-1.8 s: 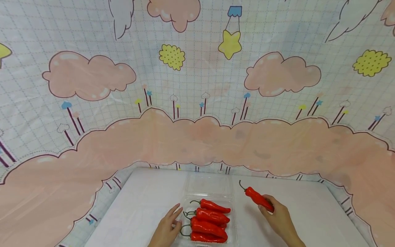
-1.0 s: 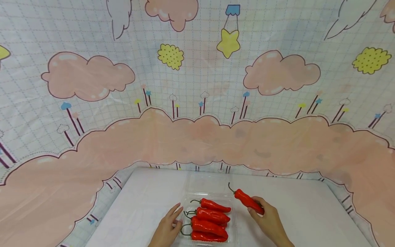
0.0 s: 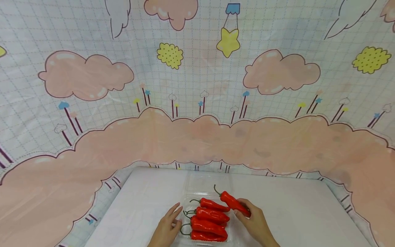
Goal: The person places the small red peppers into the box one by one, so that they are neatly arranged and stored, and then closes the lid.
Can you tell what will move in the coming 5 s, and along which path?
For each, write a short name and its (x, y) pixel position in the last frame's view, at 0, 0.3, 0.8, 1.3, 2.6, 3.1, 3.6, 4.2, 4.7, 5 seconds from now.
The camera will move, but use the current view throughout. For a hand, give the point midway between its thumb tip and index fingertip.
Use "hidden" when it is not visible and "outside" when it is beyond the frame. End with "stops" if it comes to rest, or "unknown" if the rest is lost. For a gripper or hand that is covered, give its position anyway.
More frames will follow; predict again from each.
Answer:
small red pepper: (234, 203) (228, 204) (218, 209) (213, 213) stops
right hand: (230, 205) (223, 206) (215, 211) (210, 216) (211, 213) (219, 203) (226, 195) (231, 186) stops

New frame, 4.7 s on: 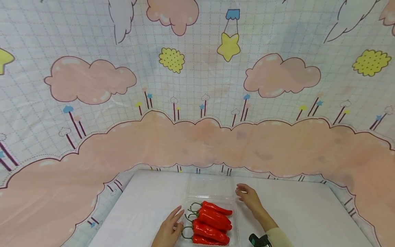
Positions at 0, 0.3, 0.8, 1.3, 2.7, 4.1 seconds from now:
left hand: (180, 216) (180, 216) (180, 216) (180, 216) (180, 216) (173, 183)

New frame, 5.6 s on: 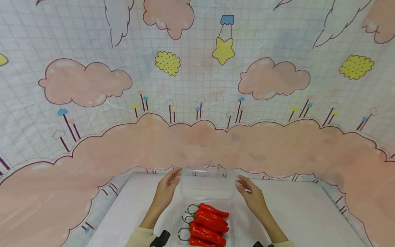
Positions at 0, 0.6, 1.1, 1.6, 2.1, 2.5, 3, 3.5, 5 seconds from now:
clear plastic box with hinged lid: (207, 202) (207, 203) (207, 206) (207, 209) (208, 207) (207, 208) (207, 209) stops
left hand: (176, 172) (175, 178) (175, 182) (176, 182) (176, 185) (177, 191) (178, 196) (178, 202) (178, 213)
right hand: (232, 180) (232, 184) (232, 188) (233, 188) (233, 188) (231, 194) (230, 200) (228, 205) (225, 217)

